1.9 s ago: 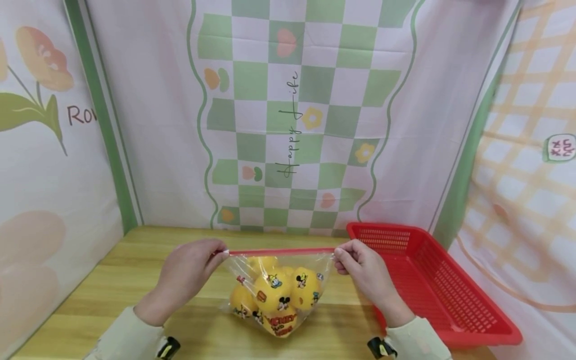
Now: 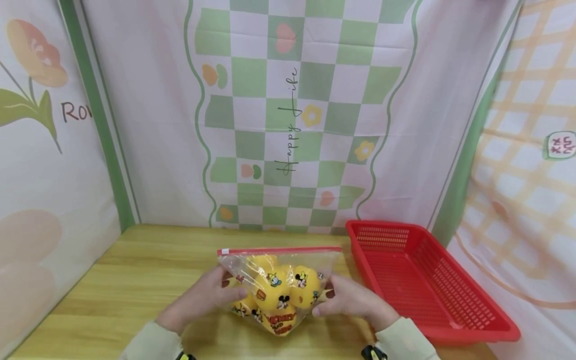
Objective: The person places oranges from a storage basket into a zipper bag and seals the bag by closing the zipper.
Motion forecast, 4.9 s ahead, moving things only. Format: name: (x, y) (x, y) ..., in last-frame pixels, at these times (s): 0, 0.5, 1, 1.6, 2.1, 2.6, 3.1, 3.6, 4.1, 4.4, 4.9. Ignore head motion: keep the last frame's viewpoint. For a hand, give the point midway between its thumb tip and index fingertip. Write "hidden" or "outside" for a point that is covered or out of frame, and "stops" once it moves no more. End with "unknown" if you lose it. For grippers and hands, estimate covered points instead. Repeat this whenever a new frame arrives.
clear cartoon-printed zipper bag of oranges: (277, 290) (279, 289) (279, 289) (277, 287) (270, 288) (254, 287) (243, 288) (244, 288) (244, 288) (244, 292) (244, 293)
left hand: (260, 273) (274, 280) (271, 279) (271, 277) (262, 279) (244, 269) (234, 266) (237, 270) (235, 271) (233, 277) (231, 284)
right hand: (323, 288) (318, 288) (314, 292) (309, 298) (301, 290) (290, 285) (280, 282) (281, 282) (285, 291) (288, 299) (291, 299)

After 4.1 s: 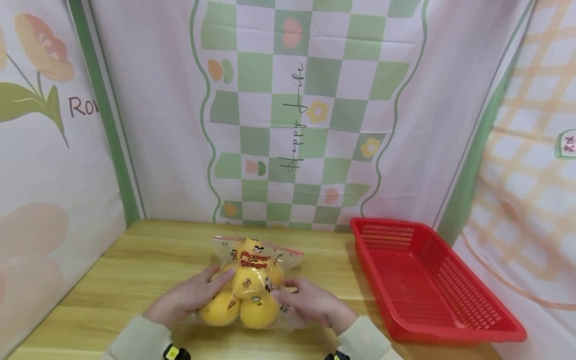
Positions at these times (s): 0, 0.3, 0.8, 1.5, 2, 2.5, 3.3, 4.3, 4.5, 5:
clear cartoon-printed zipper bag of oranges: (248, 284) (248, 288) (248, 289) (248, 289) (242, 286) (236, 282) (236, 284) (233, 283) (233, 283) (239, 284)
left hand: (240, 267) (237, 273) (235, 280) (232, 292) (227, 287) (221, 284) (219, 287) (295, 328) (294, 334) (289, 343)
right hand: (289, 288) (292, 296) (295, 295) (292, 298) (282, 293) (276, 288) (293, 280) (297, 256) (297, 254) (298, 246)

